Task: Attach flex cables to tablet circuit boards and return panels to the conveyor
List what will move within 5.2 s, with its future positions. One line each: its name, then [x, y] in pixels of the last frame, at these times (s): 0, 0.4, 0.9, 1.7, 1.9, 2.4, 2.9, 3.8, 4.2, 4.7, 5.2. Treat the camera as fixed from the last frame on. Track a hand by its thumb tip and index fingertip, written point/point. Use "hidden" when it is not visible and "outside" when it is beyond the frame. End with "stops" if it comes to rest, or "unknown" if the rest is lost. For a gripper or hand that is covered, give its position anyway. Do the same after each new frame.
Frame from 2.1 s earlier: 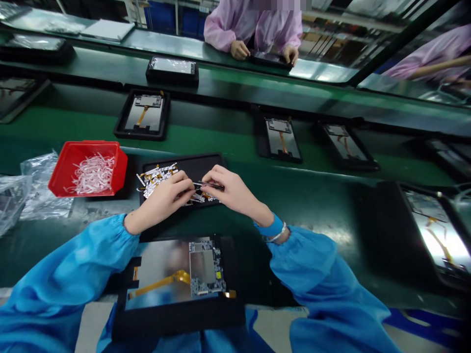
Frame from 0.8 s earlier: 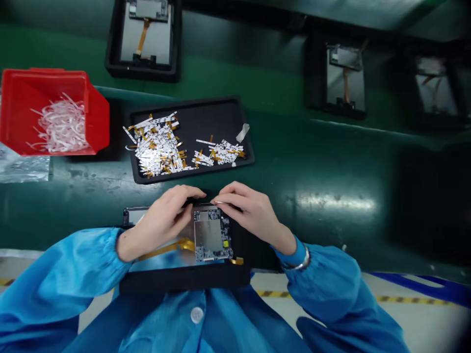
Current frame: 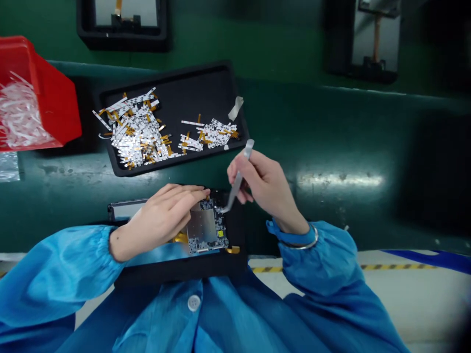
metal tweezers: [238, 177] [234, 171] [237, 168] [242, 172] [241, 171] [296, 227] [253, 274] [240, 277] [236, 278] [233, 275] [228, 273]
left hand: [192, 207]/[209, 194] [193, 205]/[209, 195] [201, 194]/[209, 192] [191, 216]/[209, 203] [190, 217]/[209, 206] [195, 218]/[207, 210] [214, 239]/[215, 219] [196, 257]/[210, 248] [197, 262]/[210, 249] stops
right hand: [231, 159]/[234, 177] [216, 181]/[232, 169] [218, 178]/[235, 167] [217, 180]/[233, 172] [217, 179]/[232, 173] [275, 217]/[272, 239] [234, 256]/[235, 261] [227, 265]/[219, 259] stops

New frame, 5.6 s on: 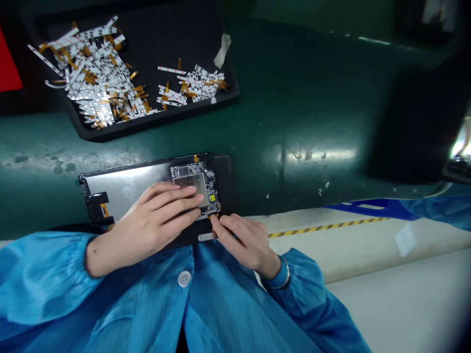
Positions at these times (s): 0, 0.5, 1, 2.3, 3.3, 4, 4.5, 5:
metal tweezers: [219, 234] [220, 233] [216, 225] [247, 208] [437, 6] hidden hidden hidden
tablet panel on black foam pad: [151, 194] [151, 194] [151, 194] [155, 198] hidden hidden outside outside
tablet panel on black foam pad: [436, 14] [436, 14] [436, 14] [436, 14] [436, 14] outside outside [203, 85]
left hand: [188, 223]/[202, 211] [189, 223]/[202, 211] [190, 223]/[202, 212] [187, 209]/[208, 200] unknown
right hand: [217, 225]/[210, 224] [216, 222]/[212, 223] [218, 217]/[212, 222] [224, 212]/[235, 204] outside outside outside [271, 119]/[265, 117]

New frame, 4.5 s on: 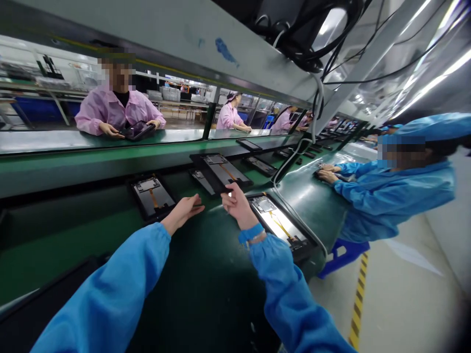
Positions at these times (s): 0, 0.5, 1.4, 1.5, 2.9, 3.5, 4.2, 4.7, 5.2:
metal tweezers: hidden hidden hidden [73, 328] outside outside outside outside outside
tablet panel on black foam pad: [223, 172] outside outside stops
white flex cable with orange tab: hidden hidden [79, 322] [60, 331] outside outside outside outside outside
left hand: [200, 188]/[201, 192] outside/[21, 336] outside outside unknown
right hand: [224, 182]/[225, 189] outside [75, 330]/[72, 336] [56, 342]/[60, 344] outside outside outside outside outside

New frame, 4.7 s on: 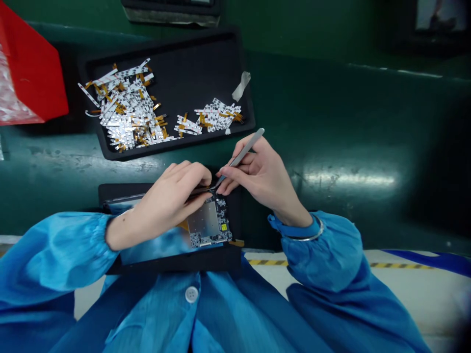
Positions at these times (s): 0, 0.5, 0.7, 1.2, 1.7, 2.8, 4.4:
metal tweezers: [239, 158] [241, 157] [241, 157] [244, 157] [246, 159] [263, 270] [233, 266]
left hand: [209, 192]/[206, 188] [193, 213]/[204, 203] [192, 215]/[205, 202] [191, 213]/[208, 199] [190, 210]/[211, 197] [205, 226]/[213, 217] [199, 255]/[219, 246]
right hand: [218, 169]/[238, 156] [218, 169]/[237, 157] [217, 171]/[237, 158] [213, 173]/[235, 162] [214, 175]/[236, 163] [234, 255]/[233, 256] [230, 257]/[222, 250]

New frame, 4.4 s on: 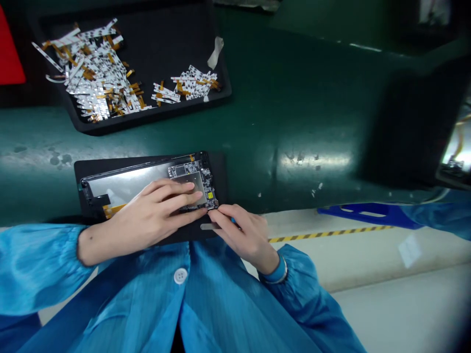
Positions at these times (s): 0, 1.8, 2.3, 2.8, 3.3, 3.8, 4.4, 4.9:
metal tweezers: [219, 226] hidden outside [272, 71] [189, 63] [187, 31] [227, 132] [215, 152]
tablet panel on black foam pad: [150, 193] outside outside stops
tablet panel in black foam tray: hidden outside hidden [160, 179] [150, 202] [150, 193] stops
white flex cable with orange tab: hidden hidden hidden hidden [179, 83] [160, 42] [193, 132] [183, 155]
left hand: [186, 218]/[205, 209] outside outside [178, 125]/[156, 118] [162, 160]/[170, 154] [151, 45]/[151, 75] [31, 72]/[31, 90] [123, 135]/[127, 129]
right hand: [215, 218]/[208, 214] outside outside [248, 75]/[240, 84] [181, 86]/[185, 82] [159, 52]/[161, 43] [203, 129]/[194, 133] [201, 155]/[186, 157]

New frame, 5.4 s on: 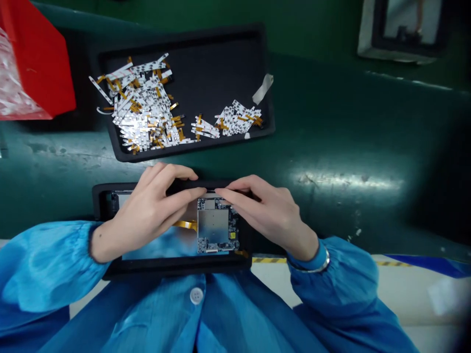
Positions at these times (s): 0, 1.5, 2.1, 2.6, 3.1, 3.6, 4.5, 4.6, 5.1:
metal tweezers: hidden [275, 165] [271, 170] [273, 168] [275, 169] [296, 176] [273, 283] [273, 279] [247, 285]
white flex cable with orange tab: [211, 191] [220, 190] [221, 194] [224, 195] [227, 196] [225, 195] [225, 198] stops
left hand: [186, 198]/[204, 190] [188, 191]/[206, 189] [186, 201]/[208, 190] [228, 195]/[225, 187] [209, 214]/[225, 203] [200, 215]/[227, 210] [196, 218]/[224, 205] [199, 219]/[225, 204] [231, 251]/[226, 248]
right hand: [229, 193]/[220, 194] [240, 176]/[259, 163] [239, 185]/[267, 169] [240, 185]/[266, 169] [238, 188]/[268, 174] [260, 185]/[282, 178] [248, 263]/[253, 270] [247, 261]/[253, 266] [234, 266]/[233, 270]

